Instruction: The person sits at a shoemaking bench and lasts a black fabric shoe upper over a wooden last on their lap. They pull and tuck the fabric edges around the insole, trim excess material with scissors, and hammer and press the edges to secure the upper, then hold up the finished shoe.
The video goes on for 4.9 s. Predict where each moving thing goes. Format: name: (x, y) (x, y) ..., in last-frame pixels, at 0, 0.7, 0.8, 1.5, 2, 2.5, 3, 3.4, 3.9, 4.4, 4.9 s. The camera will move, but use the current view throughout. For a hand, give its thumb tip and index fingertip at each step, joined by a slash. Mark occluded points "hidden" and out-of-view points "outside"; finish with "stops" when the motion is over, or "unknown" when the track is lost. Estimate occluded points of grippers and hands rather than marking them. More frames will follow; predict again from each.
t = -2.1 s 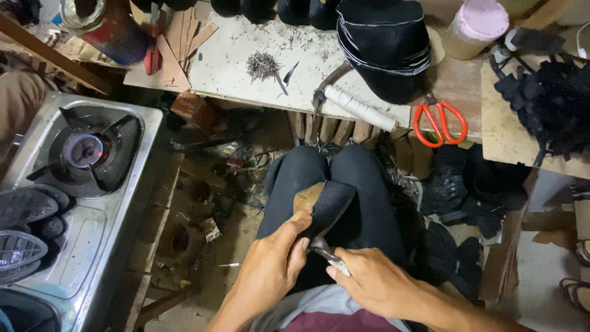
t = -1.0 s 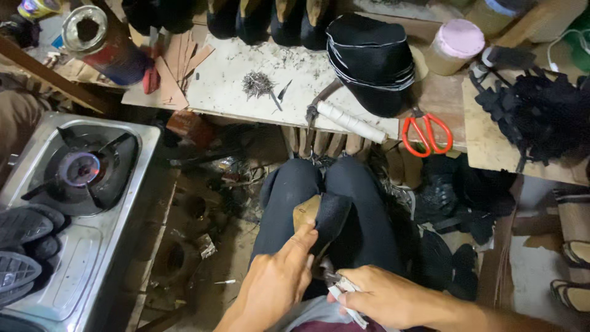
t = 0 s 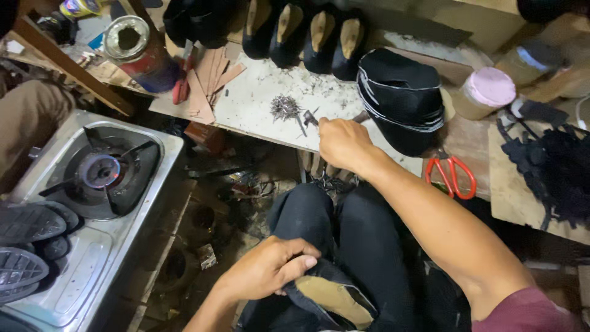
black shoe upper on wooden last: (330, 295) (345, 263) (351, 262) (354, 261) (351, 263) (351, 264) (351, 265) (350, 265) (348, 266) (349, 269) (339, 272)
metal pincers with white-wrapped handles: (323, 127) (469, 168) (469, 162) (480, 153) stops
hammer with white-wrapped handle: (369, 136) (369, 136) (369, 136) (368, 154) (393, 238) (447, 246) (405, 258) (390, 248) (424, 248) (469, 209) (485, 186)
left hand: (311, 261)/(317, 260) (331, 189)/(356, 208) (342, 189)/(363, 209) (343, 185)/(369, 210) (342, 186)/(366, 210) (342, 188)/(364, 212) (345, 189)/(365, 212) (338, 186)/(365, 211) (331, 186)/(360, 209) (343, 206)/(361, 216) (330, 216)/(344, 222)
right hand: (328, 139)/(328, 134) (451, 168)/(473, 158) (446, 161)/(466, 149) (370, 168)/(375, 146) (392, 254)/(398, 231) (429, 260)/(423, 241) (399, 274)/(409, 262) (388, 266)/(392, 247) (417, 263)/(413, 251) (454, 226)/(470, 213) (459, 215)/(473, 196)

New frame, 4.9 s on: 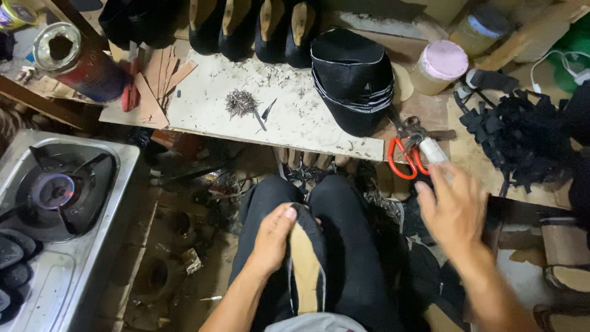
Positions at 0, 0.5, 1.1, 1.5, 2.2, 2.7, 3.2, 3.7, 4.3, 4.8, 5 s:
black shoe upper on wooden last: (305, 261) (326, 233) (311, 250) (325, 266) (323, 264) (328, 266) (337, 272) (336, 270) (334, 272) (314, 262) (302, 261)
left hand: (291, 207)/(308, 210) (276, 171)/(312, 166) (279, 185)/(315, 195) (316, 285)/(321, 218) (316, 255)/(326, 215) (319, 241)/(333, 220) (331, 239)/(343, 225) (339, 275)/(340, 223) (344, 270)/(340, 227) (315, 242)/(313, 204) (302, 239)/(302, 203)
right hand: (417, 190)/(428, 170) (345, 282)/(347, 243) (344, 317)/(344, 301) (328, 274)/(333, 217) (340, 243)/(340, 228) (349, 240)/(352, 229) (358, 253)/(355, 235) (357, 263)/(350, 230) (353, 268)/(347, 237) (379, 202)/(384, 182) (427, 168)/(431, 143)

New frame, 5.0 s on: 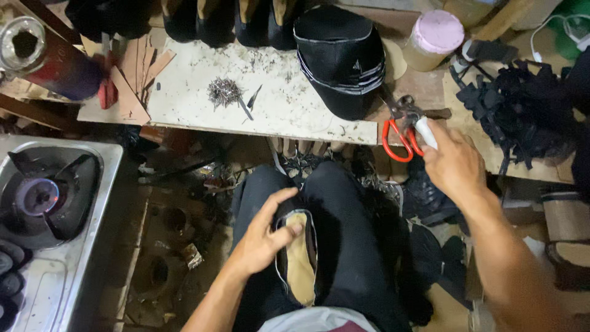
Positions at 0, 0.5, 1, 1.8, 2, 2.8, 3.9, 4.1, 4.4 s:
black shoe upper on wooden last: (298, 251) (301, 247) (300, 248) (336, 257) (333, 254) (328, 222) (299, 206) (297, 205) (190, 199)
metal pincers with white-wrapped handles: (410, 110) (410, 110) (408, 108) (381, 264) (376, 259) (381, 258) (332, 238) (329, 238) (345, 235)
hammer with white-wrapped handle: (436, 146) (445, 127) (440, 117) stops
left hand: (296, 229)/(295, 191) (301, 222)/(297, 187) (302, 224)/(296, 186) (339, 268)/(334, 214) (338, 259)/(333, 208) (308, 267)/(301, 222) (289, 257)/(277, 219) (282, 260)/(275, 224) (193, 257)/(171, 226)
right hand: (425, 147)/(429, 120) (423, 132)/(431, 127) (428, 112)/(426, 93) (384, 279)/(372, 279) (372, 271)/(367, 271) (381, 264)/(369, 254) (309, 242)/(321, 219) (309, 246)/(317, 222) (332, 239)/(335, 221)

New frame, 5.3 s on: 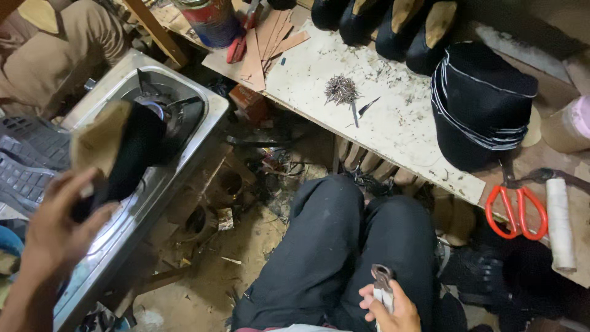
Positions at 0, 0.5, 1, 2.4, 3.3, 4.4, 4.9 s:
black shoe upper on wooden last: (115, 155) (363, 237) (378, 252) (393, 248) (393, 252) (384, 252) (375, 248)
metal pincers with white-wrapped handles: (383, 294) (361, 303) (358, 305) (405, 290) (417, 289) (418, 309) (376, 282)
left hand: (120, 211)/(100, 172) (320, 246)/(331, 224) (336, 278)/(350, 253) (371, 270)/(388, 246) (380, 268)/(397, 242) (350, 276)/(359, 234) (343, 255)/(350, 236)
right hand: (370, 297)/(371, 279) (354, 315)/(346, 302) (359, 322)/(358, 286) (400, 304)/(402, 272) (411, 297)/(412, 276) (407, 305)/(412, 298) (374, 285)/(382, 289)

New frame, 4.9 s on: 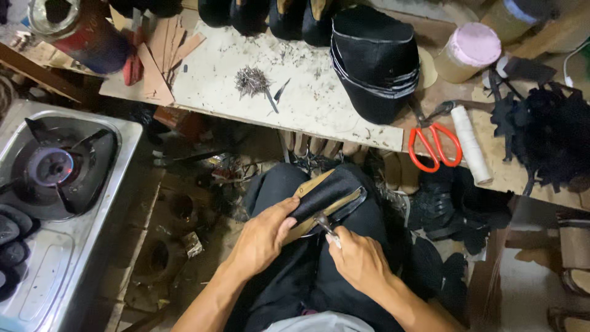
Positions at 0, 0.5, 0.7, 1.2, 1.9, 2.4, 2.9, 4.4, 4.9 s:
black shoe upper on wooden last: (318, 205) (318, 204) (316, 206) (344, 196) (319, 207) (321, 210) (324, 205) (321, 201) (318, 197)
metal pincers with white-wrapped handles: (333, 236) (320, 242) (317, 249) (326, 282) (328, 251) (323, 248) (347, 247) (359, 212) (329, 226)
left hand: (292, 221)/(294, 202) (292, 239)/(291, 199) (288, 238)/(289, 198) (353, 202)/(360, 156) (292, 244)/(305, 212) (300, 239)/(308, 205) (308, 231)/(320, 200) (294, 236)/(292, 186) (290, 231)/(281, 185)
right hand: (331, 238)/(340, 240) (318, 248)/(325, 242) (315, 252)/(323, 246) (323, 284)/(330, 283) (332, 264)/(328, 240) (328, 258)/(330, 239) (349, 254)/(345, 237) (353, 215)/(358, 221) (324, 230)/(329, 232)

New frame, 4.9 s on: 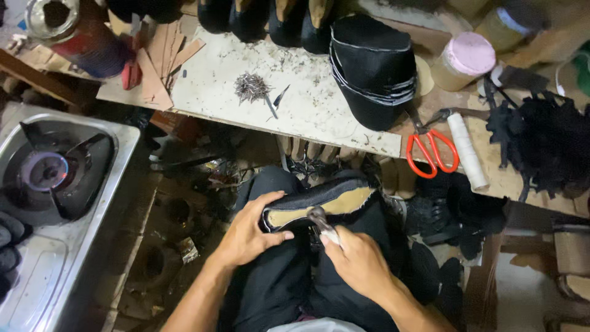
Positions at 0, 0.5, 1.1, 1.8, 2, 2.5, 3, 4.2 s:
black shoe upper on wooden last: (318, 204) (316, 261) (332, 273) (324, 262) (308, 256) (310, 257) (310, 263) (324, 279)
metal pincers with white-wrapped handles: (329, 232) (351, 270) (372, 264) (361, 248) (374, 269) (299, 124) (346, 259) (368, 275)
left hand: (290, 237)/(282, 191) (307, 240)/(321, 214) (326, 217)/(335, 225) (324, 239)/(323, 205) (306, 225)/(304, 198) (310, 223)/(307, 201) (299, 207)/(314, 215) (322, 225)/(333, 234)
right hand: (324, 236)/(329, 238) (351, 277)/(344, 284) (373, 276)/(373, 284) (358, 259)/(369, 263) (376, 277)/(378, 271) (299, 133)/(303, 131) (343, 265)/(339, 272) (365, 279)/(367, 280)

